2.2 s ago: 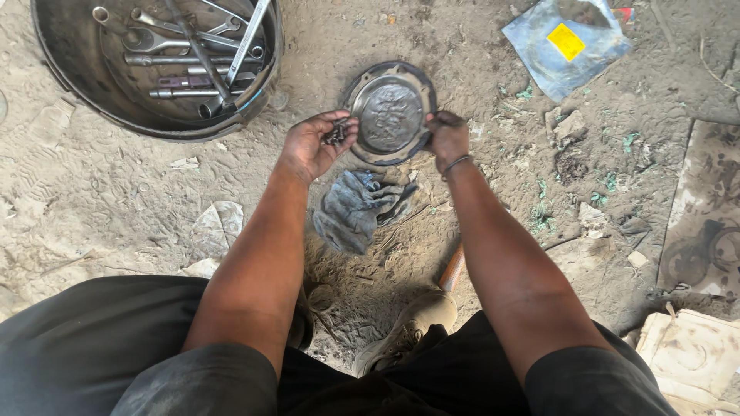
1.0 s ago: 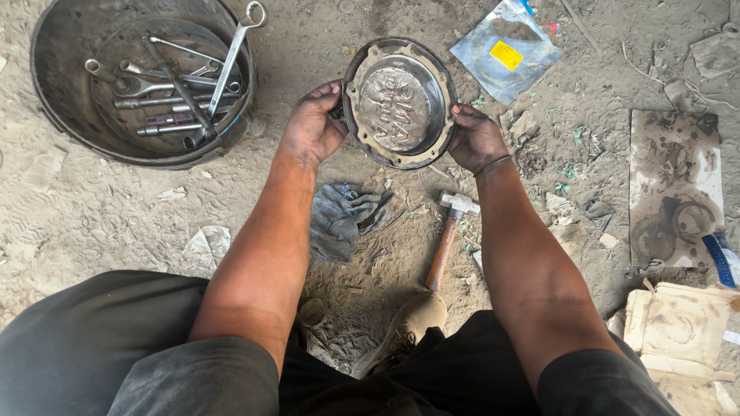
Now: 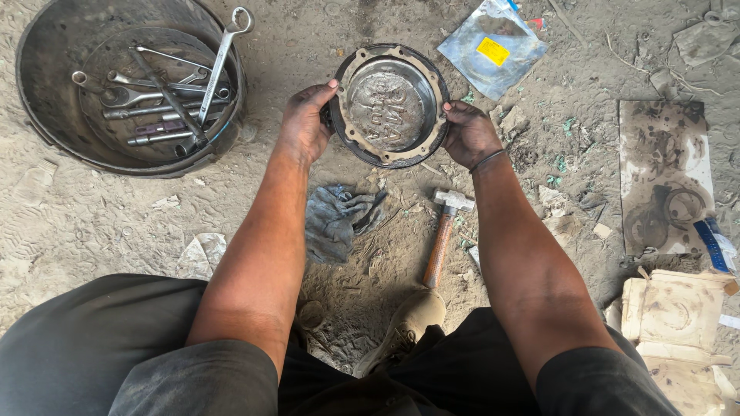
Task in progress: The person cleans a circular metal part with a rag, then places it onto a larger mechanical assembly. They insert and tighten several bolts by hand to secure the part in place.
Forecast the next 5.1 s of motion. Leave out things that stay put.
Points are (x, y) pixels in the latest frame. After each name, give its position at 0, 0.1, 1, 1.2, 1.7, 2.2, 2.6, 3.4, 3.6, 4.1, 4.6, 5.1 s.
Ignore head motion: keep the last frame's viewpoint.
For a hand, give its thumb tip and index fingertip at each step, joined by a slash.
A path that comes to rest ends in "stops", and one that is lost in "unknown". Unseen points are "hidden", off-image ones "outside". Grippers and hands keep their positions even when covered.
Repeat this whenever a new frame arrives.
round metal hub cap with gasket: (390, 105) (390, 105) (383, 104) (386, 99) (386, 91) (427, 37) outside outside outside outside outside outside
left hand: (334, 84)/(335, 87) (333, 85)/(335, 87) (324, 90)/(320, 79) (327, 89)/(325, 69) (331, 92)/(335, 77) (319, 38)/outside outside outside outside outside outside outside
right hand: (447, 104)/(439, 102) (446, 103)/(439, 101) (443, 97)/(439, 97) (446, 92)/(442, 90) (454, 79)/(448, 51) (556, 16)/(548, 8) (573, 43)/outside outside outside outside outside outside

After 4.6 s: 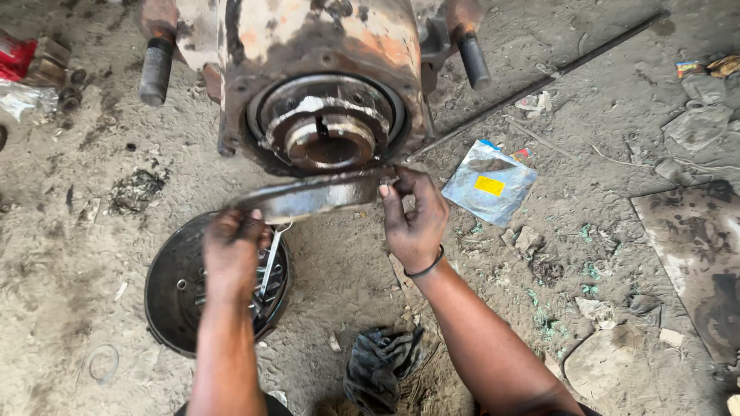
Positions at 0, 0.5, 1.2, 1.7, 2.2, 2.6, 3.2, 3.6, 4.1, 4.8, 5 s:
round metal hub cap with gasket: (320, 195) (320, 157) (335, 162) (332, 131) (342, 135) (349, 135) (363, 145) (378, 149) (379, 162) (368, 154) (366, 150)
left hand: (259, 214)/(262, 205) (217, 171)/(206, 154) (198, 184)/(214, 172) (217, 119)/(212, 111) (187, 132)/(210, 123) (201, 158)/(206, 118) (240, 186)/(226, 142) (236, 184)/(225, 140) (223, 177)/(228, 144) (198, 157)/(204, 132) (213, 164)/(220, 147)
right hand: (384, 184)/(398, 171) (385, 177)/(389, 172) (379, 183)/(381, 179) (377, 178)/(379, 181) (383, 182)/(384, 184) (387, 182)/(386, 179) (403, 194)/(403, 200) (409, 198)/(405, 201) (405, 204)/(401, 203) (395, 203)/(390, 200) (389, 203)/(385, 203)

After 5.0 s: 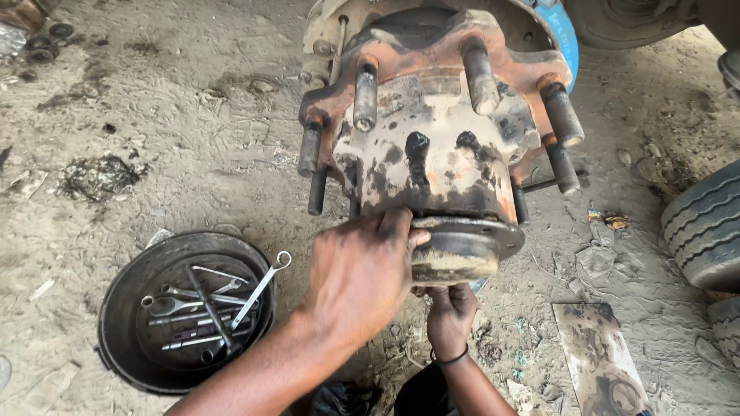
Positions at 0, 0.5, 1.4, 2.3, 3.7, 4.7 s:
round metal hub cap with gasket: (459, 248) (455, 243) (474, 230) (477, 228) (473, 224) (481, 224)
left hand: (386, 241)/(390, 229) (402, 235)/(409, 216) (438, 204)/(427, 190) (437, 199)/(423, 189) (437, 191)/(423, 188) (447, 195)/(432, 189)
right hand: (437, 278)/(430, 276) (444, 277)/(436, 272) (445, 263)/(443, 264) (448, 258)/(446, 258) (453, 260)/(452, 252) (449, 255)/(453, 258)

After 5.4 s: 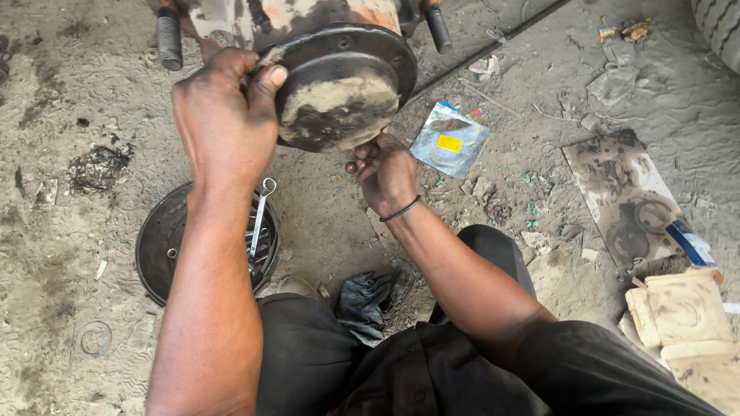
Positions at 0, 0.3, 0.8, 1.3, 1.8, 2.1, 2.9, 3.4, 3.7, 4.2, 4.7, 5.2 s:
round metal hub cap with gasket: (340, 89) (339, 89) (338, 89) (340, 88) (334, 95) (328, 100) (331, 98) (331, 96) stops
left hand: (276, 69)/(262, 70) (276, 71)/(263, 69) (275, 75)/(260, 68) (279, 71)/(263, 70) (277, 76)/(259, 72) (276, 76)/(253, 71) (276, 74)/(254, 70) (275, 73)/(255, 70) (278, 73)/(258, 70) (274, 80)/(256, 70) (278, 82)/(249, 69) (279, 83)/(244, 68)
right hand: (381, 134)/(370, 139) (375, 139)/(374, 140) (378, 137)/(374, 142) (375, 137)/(375, 138) (375, 139)/(374, 137) (372, 142)/(369, 142) (374, 137)/(368, 141) (373, 140)/(374, 138) (375, 138)/(373, 140) (367, 130)/(352, 128) (369, 119)/(348, 124) (367, 116)/(344, 116)

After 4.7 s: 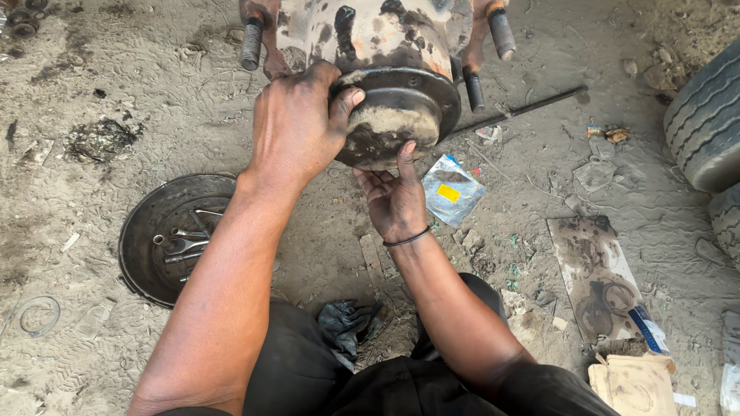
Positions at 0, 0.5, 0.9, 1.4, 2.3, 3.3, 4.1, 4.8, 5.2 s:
left hand: (355, 95)/(333, 78) (355, 97)/(330, 76) (356, 93)/(332, 69) (351, 90)/(335, 59) (352, 84)/(342, 75) (358, 91)/(348, 74) (361, 92)/(351, 66) (367, 77)/(353, 79) (367, 74)/(357, 78)
right hand: (414, 147)/(385, 147) (413, 144)/(385, 139) (413, 141)/(387, 135) (415, 141)/(385, 139) (414, 140)/(400, 143) (414, 137)/(399, 140) stops

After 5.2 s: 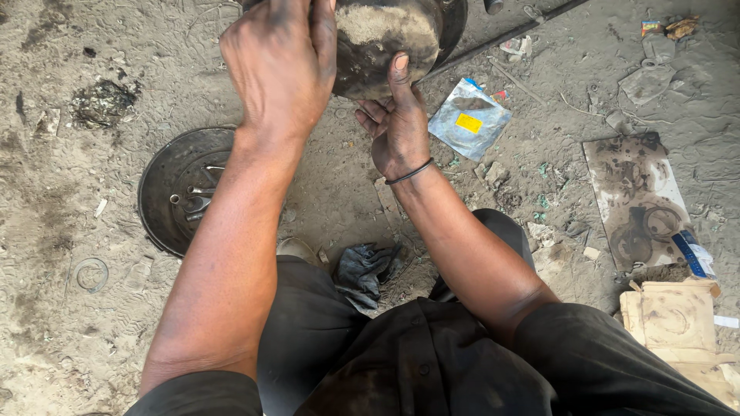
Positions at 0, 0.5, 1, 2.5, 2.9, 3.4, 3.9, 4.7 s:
round metal hub cap with gasket: (384, 38) (381, 38) (380, 37) (348, 37) (348, 46) stops
left hand: outside/(311, 3) outside/(308, 11) outside/(307, 15) (342, 76)/(329, 115) (343, 75)/(328, 112) (341, 73)/(331, 107) (339, 71)/(329, 106) (339, 71)/(321, 105)
right hand: (406, 67)/(394, 72) (404, 68)/(392, 72) (401, 67)/(393, 72) (391, 90)/(386, 100) (399, 91)/(384, 99) (391, 86)/(387, 93) stops

